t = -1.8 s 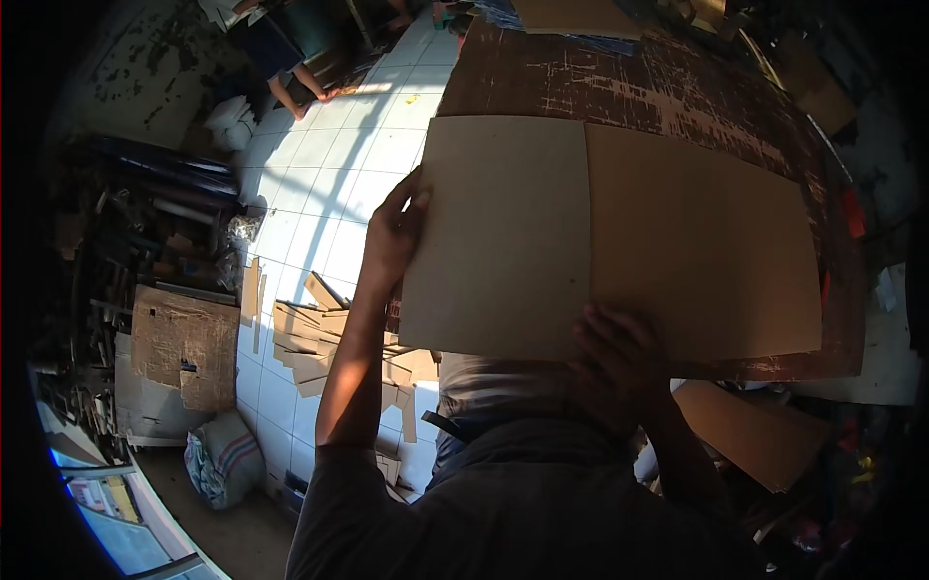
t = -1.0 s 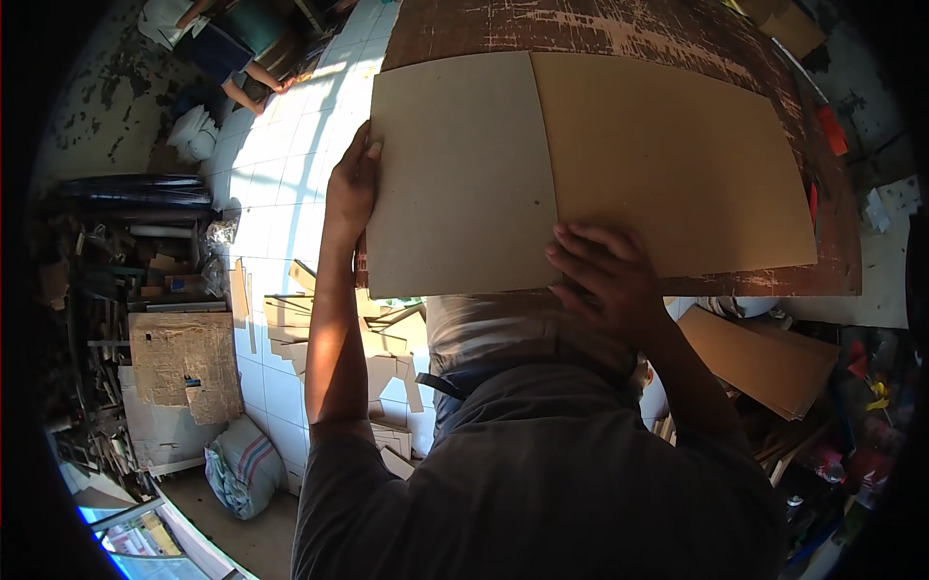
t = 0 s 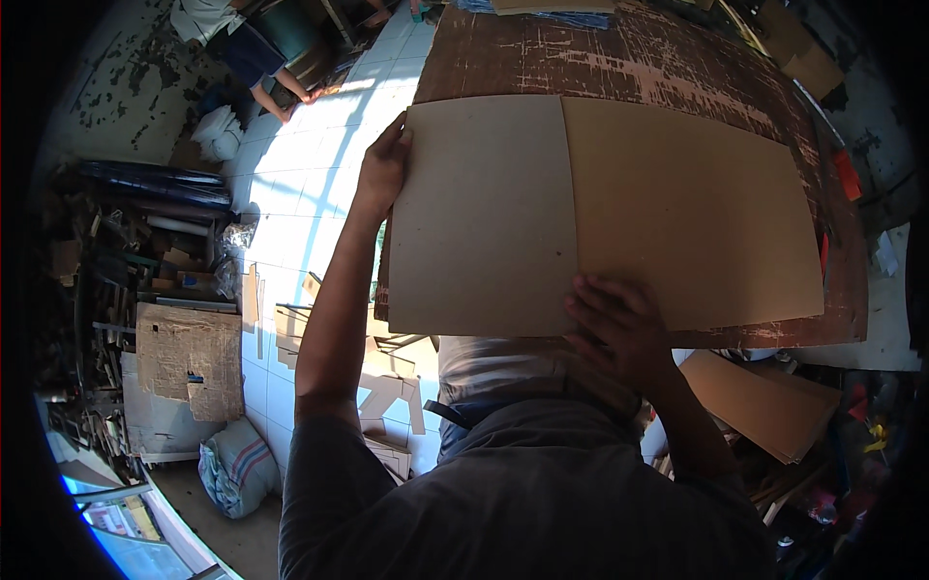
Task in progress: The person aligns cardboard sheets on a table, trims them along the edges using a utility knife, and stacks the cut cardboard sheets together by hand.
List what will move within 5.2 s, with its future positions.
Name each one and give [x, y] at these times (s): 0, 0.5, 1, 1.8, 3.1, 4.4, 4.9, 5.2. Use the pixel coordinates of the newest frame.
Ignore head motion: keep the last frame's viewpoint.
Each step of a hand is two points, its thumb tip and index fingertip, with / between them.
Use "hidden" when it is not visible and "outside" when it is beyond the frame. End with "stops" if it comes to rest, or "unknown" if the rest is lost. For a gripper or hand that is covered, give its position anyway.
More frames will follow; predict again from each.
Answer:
grey cardboard template: [485, 213] [485, 214] [485, 215] [496, 209] [508, 211] [494, 216] stops
red utility knife: [824, 249] [824, 249] [824, 249] [824, 249] [824, 249] [823, 232] [811, 191] [637, 115]
left hand: [409, 133]/[408, 117] [409, 134]/[408, 119] [408, 136]/[411, 120] [520, 148]/[513, 105] unknown
right hand: [576, 339]/[574, 300] [574, 339]/[573, 301] [573, 338]/[573, 300] [573, 334]/[576, 301] [655, 267]/[663, 211] [817, 235]/[818, 254] [809, 190]/[800, 201] [628, 116]/[626, 138]

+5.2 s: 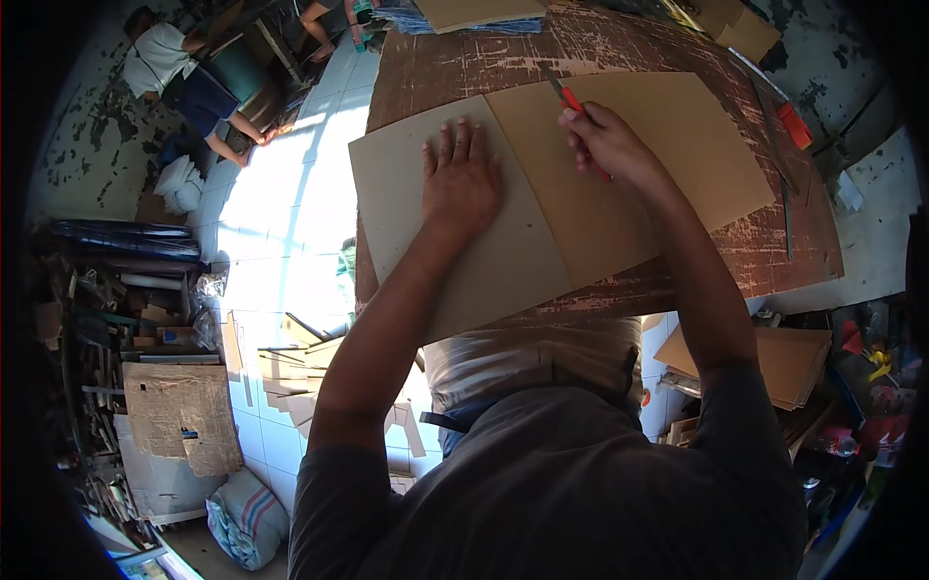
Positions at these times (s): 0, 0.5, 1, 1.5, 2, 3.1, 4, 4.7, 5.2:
red utility knife: [573, 104] [497, 112] [478, 115] [528, 187] [577, 294] [504, 106] [532, 195] [550, 178] [482, 107]
right hand: [566, 107]/[568, 128] [504, 120]/[519, 144] [503, 128]/[513, 142] [542, 202]/[560, 203] [585, 318]/[599, 313] [513, 116]/[526, 135] [555, 209]/[564, 213] [574, 190]/[586, 201] [504, 126]/[510, 138]

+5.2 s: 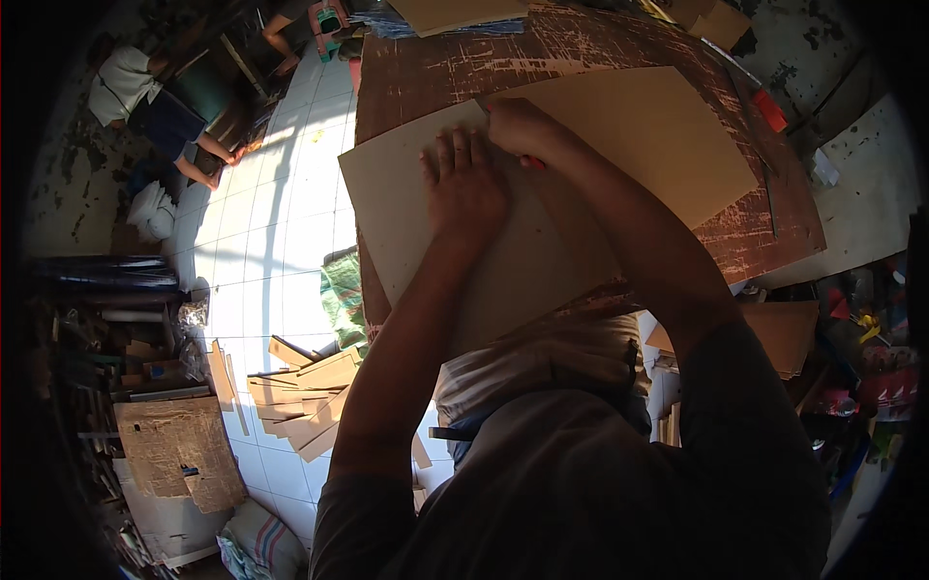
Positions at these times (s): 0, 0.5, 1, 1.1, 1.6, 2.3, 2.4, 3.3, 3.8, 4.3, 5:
red utility knife: [491, 112] [500, 116] [558, 216] [574, 244] [610, 329] [502, 118] [500, 118] [517, 143] [609, 326] [597, 186] [503, 122]
right hand: [497, 129]/[503, 141] [508, 129]/[514, 145] [567, 230]/[574, 234] [581, 260]/[589, 260] [610, 347]/[622, 351] [507, 127]/[517, 147] [506, 129]/[516, 148] [527, 156]/[538, 168] [611, 342]/[623, 344] [594, 200]/[611, 206] [505, 126]/[506, 110]

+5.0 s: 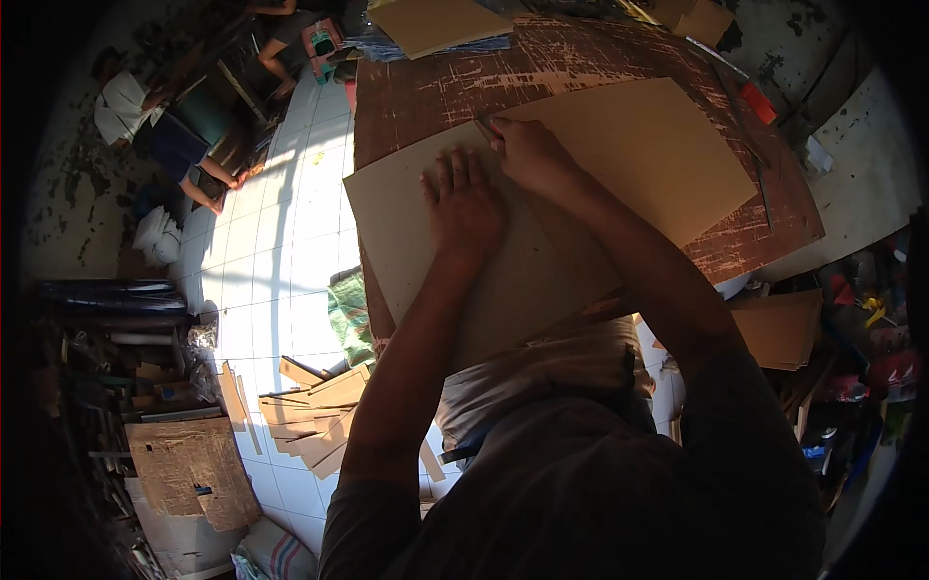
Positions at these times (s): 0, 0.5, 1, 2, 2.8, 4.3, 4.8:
red utility knife: [495, 138] [492, 137] [505, 154] [585, 207] [491, 137] [520, 128] [492, 136]
right hand: [497, 142]/[497, 126] [502, 147]/[495, 128] [512, 168]/[504, 144] [595, 228]/[587, 190] [496, 144]/[492, 126] [526, 144]/[521, 117] [496, 143]/[490, 124]

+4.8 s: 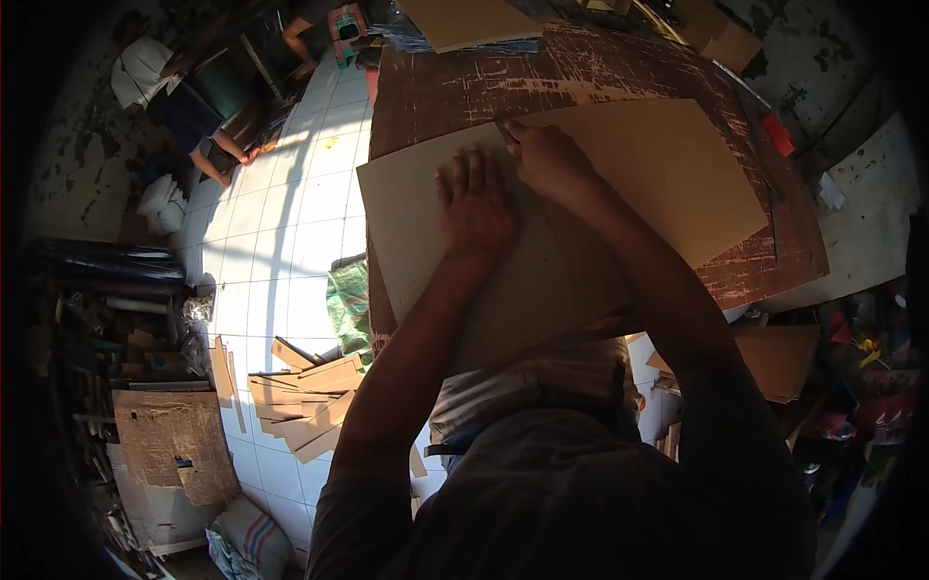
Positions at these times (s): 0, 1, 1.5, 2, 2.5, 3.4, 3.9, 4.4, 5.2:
grey cardboard template: [469, 248] [469, 248] [469, 248] [469, 248] [464, 242] [460, 244] [425, 255] [427, 248] [397, 296]
small brown cardboard sheet: hidden hidden hidden hidden hidden hidden hidden [494, 162] [482, 18]
red utility knife: [512, 139] [610, 337] [707, 239] [691, 186] [691, 186] [669, 201] [680, 206] stops
left hand: [505, 188]/[487, 151] [507, 182]/[487, 147] [488, 185]/[478, 149] [349, 240]/[336, 227] [361, 228]/[353, 222] [341, 195]/[339, 179] [298, 268]/[312, 249] [341, 275]/[342, 256] [313, 325]/[315, 303]
right hand: [515, 147]/[511, 127] [618, 367]/[617, 319] [697, 267]/[695, 231] [683, 199]/[672, 189] [679, 202]/[670, 191] [659, 216]/[672, 191] [641, 224]/[626, 211] [553, 265]/[534, 263] [578, 12]/[570, 18]

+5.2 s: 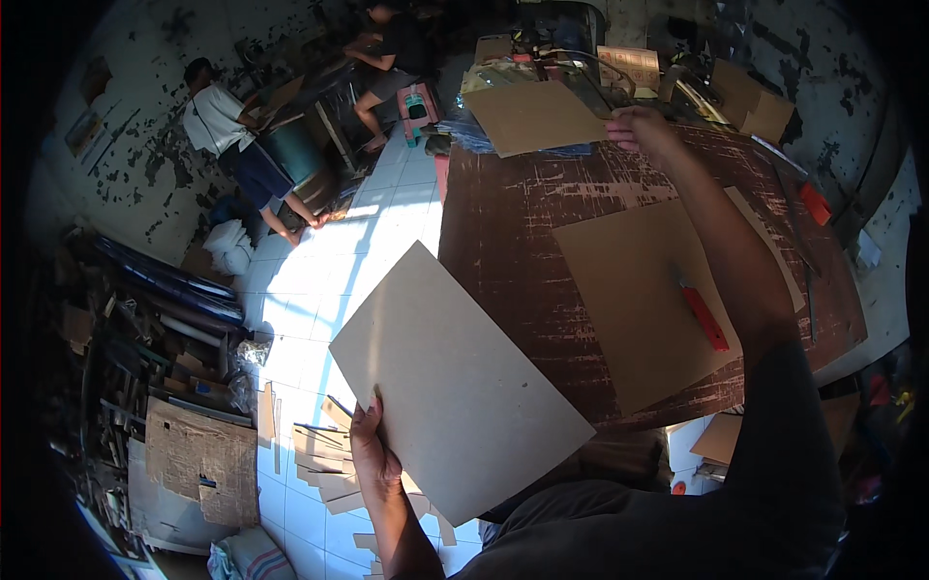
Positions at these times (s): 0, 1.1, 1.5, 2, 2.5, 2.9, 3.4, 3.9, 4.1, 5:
grey cardboard template: [453, 383] [599, 339] [611, 325] [591, 328] [508, 333] [536, 314] [543, 314] [553, 312] [555, 311] [519, 316]
large brown cardboard sheet: [668, 294] [668, 294] [693, 275] [681, 282] [620, 300] [625, 292] [645, 289] stops
red utility knife: [701, 313] [719, 297] [785, 251] [781, 247] [725, 275] [694, 269] [706, 278] stops
left hand: [374, 397]/[377, 378] [522, 321]/[519, 310] [532, 308]/[530, 286] [507, 322]/[491, 298] [435, 323]/[416, 290] [465, 299]/[454, 274] [483, 305]/[456, 272] [506, 316]/[480, 271] [510, 317]/[484, 272] [484, 341]/[451, 296]
right hand: [621, 111]/[615, 117] [717, 322]/[724, 309] [782, 267]/[784, 271] [779, 265]/[785, 269] [727, 295]/[731, 294] [700, 292]/[709, 276] [673, 315]/[686, 274] [627, 399]/[626, 332] [631, 398]/[630, 334] [612, 390]/[603, 331]

